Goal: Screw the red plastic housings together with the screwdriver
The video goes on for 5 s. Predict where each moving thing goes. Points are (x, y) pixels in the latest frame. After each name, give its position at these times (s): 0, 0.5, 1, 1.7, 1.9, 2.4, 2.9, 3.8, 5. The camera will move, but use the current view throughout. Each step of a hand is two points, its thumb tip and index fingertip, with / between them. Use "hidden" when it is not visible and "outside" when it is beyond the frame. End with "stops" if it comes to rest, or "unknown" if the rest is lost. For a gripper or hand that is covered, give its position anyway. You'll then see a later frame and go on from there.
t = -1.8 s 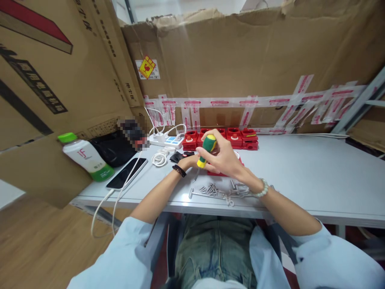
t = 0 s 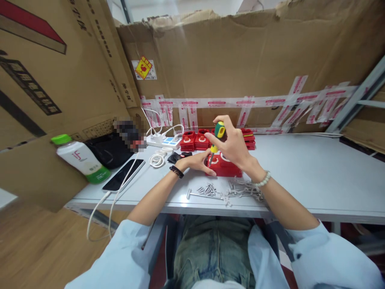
green and yellow screwdriver: (215, 144) (210, 145) (210, 145) (211, 145) (213, 145) (213, 144) (212, 145) (212, 144) (252, 166)
red plastic housing with white ring: (224, 166) (224, 167) (224, 167) (223, 168) (224, 167) (223, 168) (223, 168) (223, 168) (215, 160)
left hand: (215, 176)/(217, 156) (216, 176)/(216, 162) (216, 176)/(216, 161) (215, 176)/(216, 160) (215, 176)/(217, 159) (218, 157)/(214, 146) (217, 162)/(213, 155) (215, 172)/(218, 156) (216, 168)/(218, 149)
right hand: (208, 134)/(212, 126) (205, 138)/(205, 123) (209, 138)/(204, 120) (209, 138)/(208, 123) (210, 140)/(206, 123) (208, 137)/(209, 123) (206, 139)/(207, 123) (206, 140)/(210, 126) (247, 176)/(247, 174)

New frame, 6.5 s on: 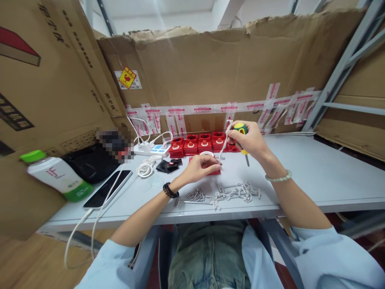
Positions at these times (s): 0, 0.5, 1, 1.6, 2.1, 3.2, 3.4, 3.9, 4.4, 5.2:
green and yellow screwdriver: (243, 143) (238, 149) (241, 166) (249, 151) (245, 159) (243, 163) (244, 162) (246, 161) (246, 163) (246, 159)
metal T-pin with white cord: (223, 151) (230, 162) (231, 167) (232, 174) stops
left hand: (222, 167)/(221, 166) (212, 157)/(210, 158) (211, 158)/(211, 157) (217, 166)/(217, 163) (219, 168)/(212, 168) (219, 167)/(211, 163) (219, 169)/(212, 159) (219, 169)/(211, 158) (219, 169)/(213, 157) (216, 161)/(217, 157)
right hand: (229, 133)/(229, 135) (232, 154)/(231, 153) (233, 169)/(231, 170) (249, 137)/(249, 141) (267, 140)/(261, 150) (268, 152)/(259, 158) (269, 151)/(260, 158) (274, 148)/(264, 155) (273, 151)/(264, 159) (269, 145)/(263, 152)

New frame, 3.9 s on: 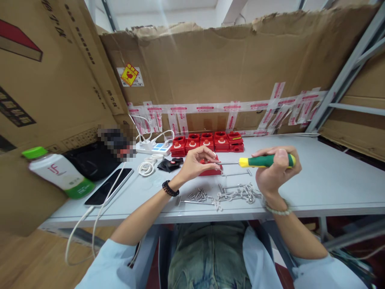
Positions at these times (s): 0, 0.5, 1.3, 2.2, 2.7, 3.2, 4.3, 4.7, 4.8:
green and yellow screwdriver: (250, 162) (251, 164) (250, 160) (253, 157) (259, 154) (259, 153) (249, 162) (245, 168) (246, 167)
red plastic housing with white ring: (206, 166) (206, 166) (206, 166) (206, 166) (207, 164) (206, 151) (207, 162) stops
left hand: (222, 169)/(213, 158) (222, 169)/(216, 157) (219, 161)/(220, 157) (219, 163)/(218, 164) (215, 171)/(214, 149) (210, 165)/(205, 138) (213, 174)/(213, 150) (213, 174)/(211, 154) (215, 174)/(213, 154)
right hand: (280, 149)/(269, 156) (279, 152)/(270, 160) (275, 145)/(268, 153) (278, 144)/(271, 151) (281, 141)/(278, 146) (278, 141)/(277, 147) (254, 158)/(259, 153) (249, 161)/(258, 170) (249, 162)/(256, 167)

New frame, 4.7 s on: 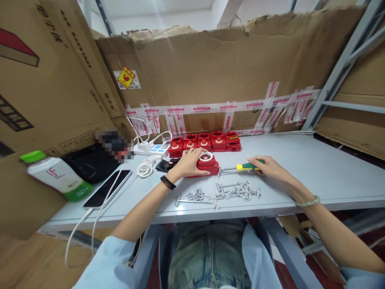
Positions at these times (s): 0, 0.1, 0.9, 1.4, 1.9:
green and yellow screwdriver: (242, 167) (242, 166) (241, 165) (299, 152) (308, 158)
red plastic housing with white ring: (204, 165) (204, 164) (205, 166) (215, 158) (237, 166)
left hand: (211, 174)/(208, 153) (212, 173)/(210, 153) (214, 174)/(220, 170) (226, 163)/(229, 161) (250, 174)/(253, 171)
right hand: (245, 160)/(254, 168) (245, 161)/(252, 165) (245, 156)/(254, 166) (306, 131)/(304, 139) (309, 135)/(314, 145)

